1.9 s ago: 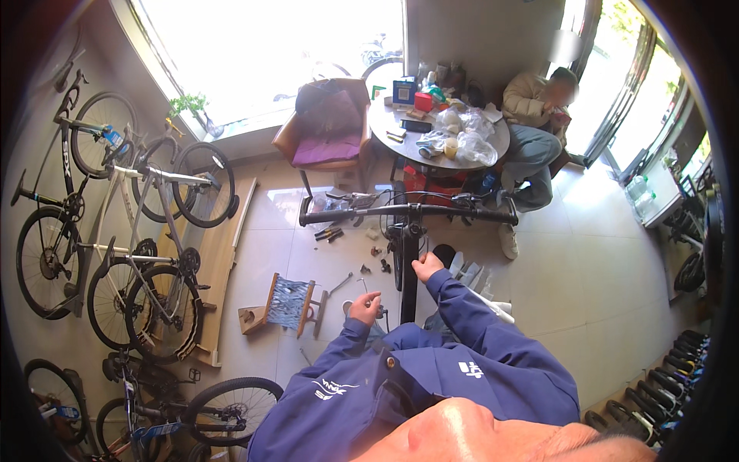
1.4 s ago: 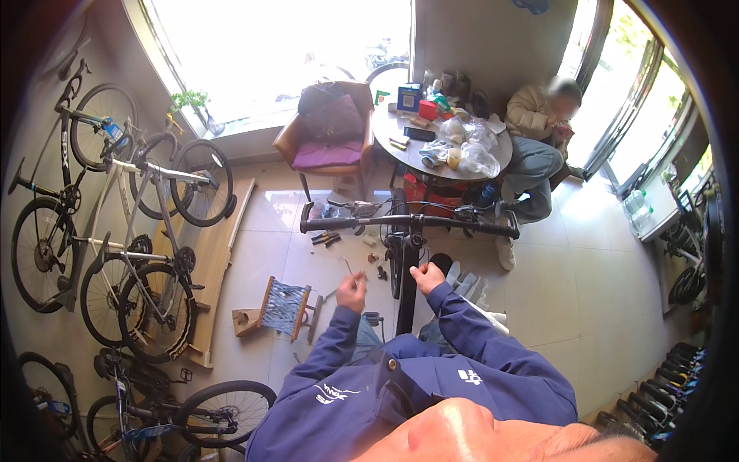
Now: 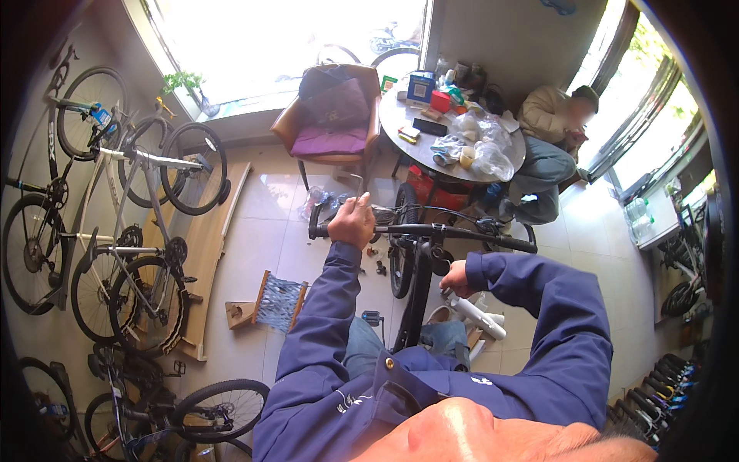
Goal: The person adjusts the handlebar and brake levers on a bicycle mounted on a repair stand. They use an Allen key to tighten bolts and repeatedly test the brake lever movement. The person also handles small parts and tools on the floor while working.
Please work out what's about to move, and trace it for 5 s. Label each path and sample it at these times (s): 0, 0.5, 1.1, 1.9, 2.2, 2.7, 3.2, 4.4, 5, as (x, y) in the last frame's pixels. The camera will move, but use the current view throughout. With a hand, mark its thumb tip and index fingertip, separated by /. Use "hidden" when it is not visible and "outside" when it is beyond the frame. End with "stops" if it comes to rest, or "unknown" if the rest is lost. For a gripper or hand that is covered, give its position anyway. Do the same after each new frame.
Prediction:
long Allen key: (361, 191) (389, 225) (408, 254) (402, 261) (405, 263) (406, 264) (409, 265) (404, 256) (392, 269)
small Allen key: hidden (446, 266) (431, 253) hidden hidden hidden hidden hidden hidden
left hand: (367, 208)/(367, 195) (383, 239)/(393, 229) (419, 256)/(419, 250) (417, 253)/(415, 250) (417, 253)/(416, 251) (418, 255)/(418, 253) (424, 256)/(422, 255) (413, 256)/(419, 253) (402, 271)/(403, 267)
right hand: (439, 285)/(452, 292) (445, 270)/(435, 273) (435, 255)/(438, 250) (428, 236)/(432, 228) (430, 233)/(432, 226) (428, 256)/(431, 254) (419, 251)/(417, 244) (412, 267)/(412, 272) (409, 280)/(410, 278)

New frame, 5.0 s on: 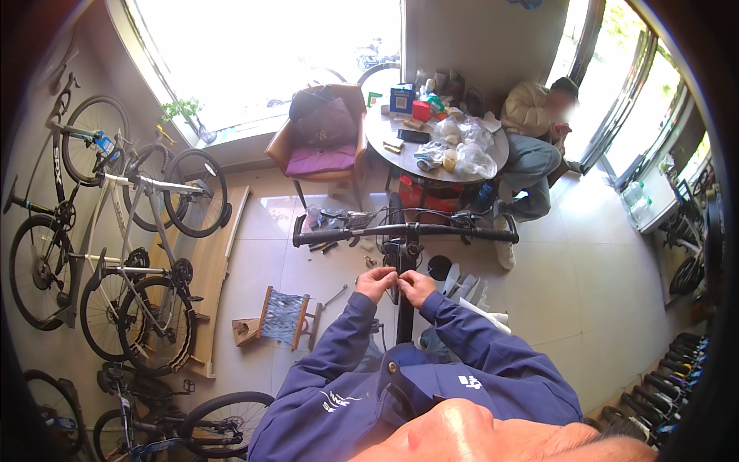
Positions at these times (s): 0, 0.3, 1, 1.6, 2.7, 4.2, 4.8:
long Allen key: (382, 271) (363, 253) (315, 205) (317, 206) (323, 203) (321, 205) (314, 209)
small Allen key: hidden (426, 258) (420, 278) (425, 261) (421, 262) (416, 277) (430, 270)
left hand: (392, 272)/(393, 269) (355, 241)/(354, 238) (332, 215)/(331, 210) (334, 215)/(333, 211) (341, 212)/(338, 209) (339, 212)/(337, 211) (331, 215)/(331, 211)
right hand: (399, 281)/(401, 279) (426, 268)/(426, 255) (419, 258)/(417, 256) (421, 259)/(420, 255) (415, 266)/(423, 263) (412, 281)/(419, 288) (432, 265)/(430, 259)

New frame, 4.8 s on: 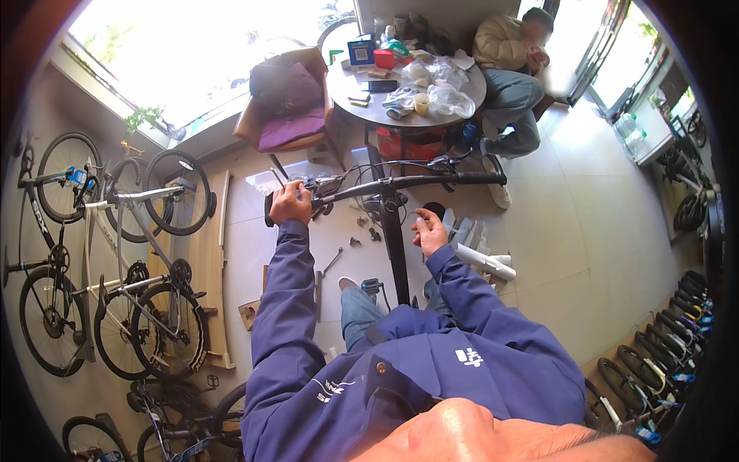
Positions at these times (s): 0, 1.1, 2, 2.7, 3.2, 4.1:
small Allen key: (416, 223) hidden (509, 191) (526, 188) (505, 143) (512, 191)
right hand: (417, 218)/(415, 212) (510, 181)/(512, 181) (509, 183)/(511, 181) (534, 183)/(531, 178) (496, 149)/(497, 158) (527, 204)/(520, 193)

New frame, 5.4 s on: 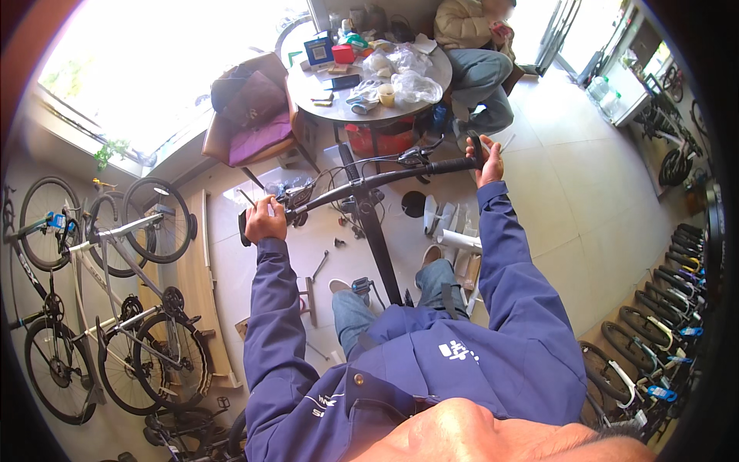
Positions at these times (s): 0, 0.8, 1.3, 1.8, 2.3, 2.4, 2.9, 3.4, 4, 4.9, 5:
small Allen key: (505, 146) (452, 186) (480, 177) (507, 168) (507, 166) (507, 166) (475, 157) (489, 180) (465, 194) (482, 171) (483, 172)
right hand: (497, 143)/(481, 136) (453, 186)/(467, 185) (481, 139)/(490, 146) (493, 156)/(491, 175) (468, 123)/(465, 140) (469, 121)/(467, 135) (481, 158)/(491, 161) (484, 180)/(490, 193) (484, 171)/(474, 174) (488, 176)/(488, 172) (488, 175)/(489, 171)

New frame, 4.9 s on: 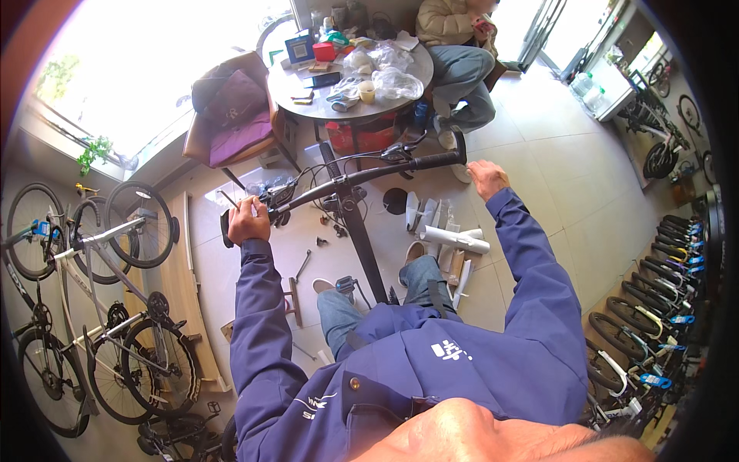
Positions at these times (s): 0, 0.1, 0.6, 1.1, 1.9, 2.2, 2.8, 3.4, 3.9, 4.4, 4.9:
long Allen key: (232, 201) (232, 202) (234, 203) (233, 206) (233, 208) (232, 206) (216, 275) (212, 261) (207, 250) stops
small Allen key: (464, 166) (465, 167) (469, 168) (470, 174) (463, 173) (470, 174) (271, 213) (239, 236) (241, 246) (252, 246) (245, 217)
left hand: (256, 200)/(254, 198) (256, 200)/(253, 198) (256, 201)/(254, 198) (256, 200)/(255, 212) (258, 201)/(256, 210) (260, 201)/(257, 208) (232, 255)/(228, 250) (233, 244)/(227, 239) (233, 241)/(229, 235) (235, 240)/(231, 234) (240, 235)/(233, 232)
right hand: (471, 171)/(471, 167) (470, 170)/(471, 166) (470, 169)/(481, 173) (469, 172)/(470, 185) (467, 172)/(451, 186) (470, 172)/(458, 192) (282, 216)/(283, 211) (247, 236)/(250, 232) (249, 253)/(253, 253) (261, 253)/(255, 224) (256, 205)/(255, 202)

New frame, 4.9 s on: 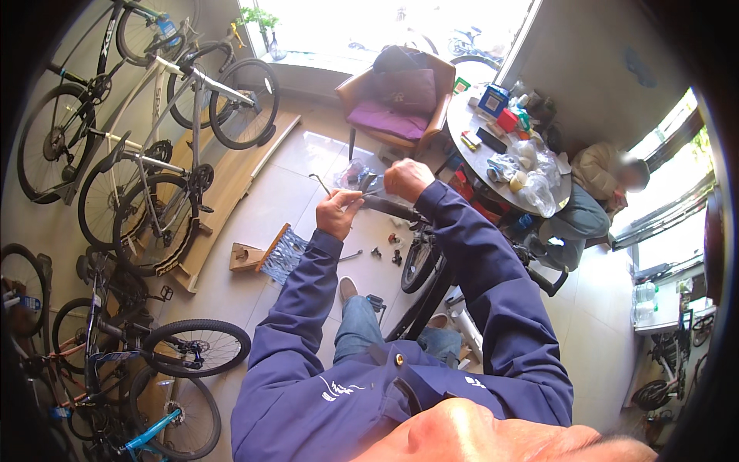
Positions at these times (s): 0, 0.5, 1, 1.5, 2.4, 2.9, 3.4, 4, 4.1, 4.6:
long Allen key: (326, 188) (322, 201) (329, 196) (324, 182) (290, 205) (295, 171) (325, 156) (326, 160) stops
small Allen key: (374, 192) (364, 200) (354, 207) (345, 215) (437, 219) (499, 224) hidden hidden hidden hidden
left hand: (361, 200)/(358, 194) (355, 210)/(353, 200) (351, 198)/(355, 193) (347, 198)/(353, 185) (307, 211)/(310, 197) (320, 169)/(311, 166) (361, 160)/(346, 166) (361, 162)/(352, 173) stops
right hand: (391, 191)/(392, 188) (329, 185)/(327, 182) (342, 248)/(339, 244) (322, 236)/(323, 234) (367, 202)/(365, 200) (493, 221)/(493, 216) (550, 247)/(552, 255) (551, 250)/(551, 264) (551, 252)/(551, 265) (553, 256)/(552, 267)

